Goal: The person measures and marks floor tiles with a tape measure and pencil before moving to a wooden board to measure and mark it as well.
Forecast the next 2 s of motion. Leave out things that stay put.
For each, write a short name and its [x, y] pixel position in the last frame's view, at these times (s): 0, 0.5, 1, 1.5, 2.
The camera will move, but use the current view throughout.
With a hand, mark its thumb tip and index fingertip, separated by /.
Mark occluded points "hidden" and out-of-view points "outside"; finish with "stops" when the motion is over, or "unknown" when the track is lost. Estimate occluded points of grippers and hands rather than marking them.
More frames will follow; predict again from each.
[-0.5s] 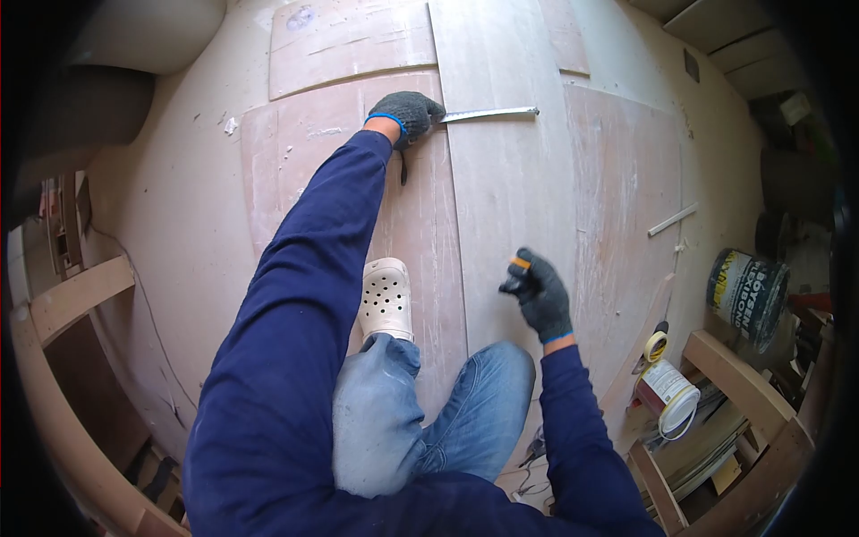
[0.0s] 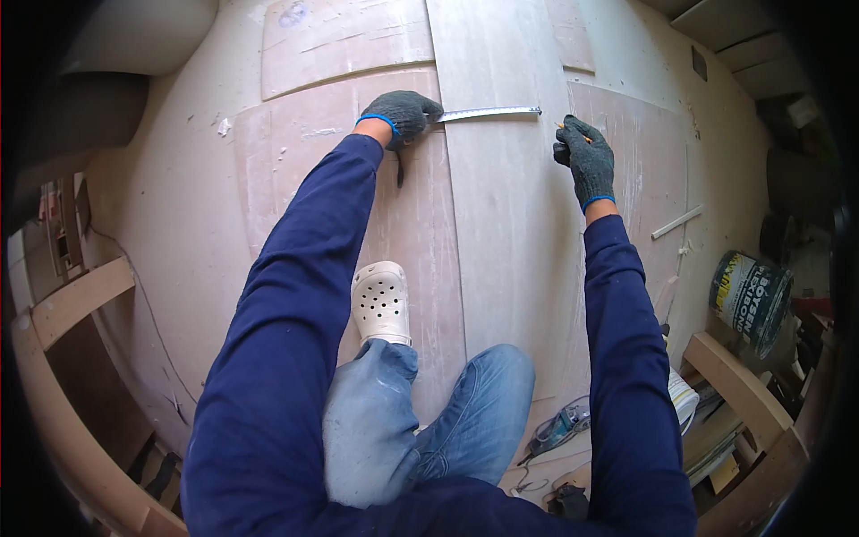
tape measure: [471, 114] [474, 114] [476, 115] [474, 115] [527, 138]
orange pencil: [561, 128] [549, 113] [544, 116] [546, 128] [571, 365]
left hand: [409, 128]/[438, 114] [411, 126]/[439, 111] [410, 126]/[438, 111] [413, 125]/[433, 115] [487, 190]/[489, 173]
right hand: [570, 126]/[568, 122] [555, 118]/[553, 110] [550, 115]/[547, 110] [556, 125]/[555, 123] [596, 360]/[591, 345]

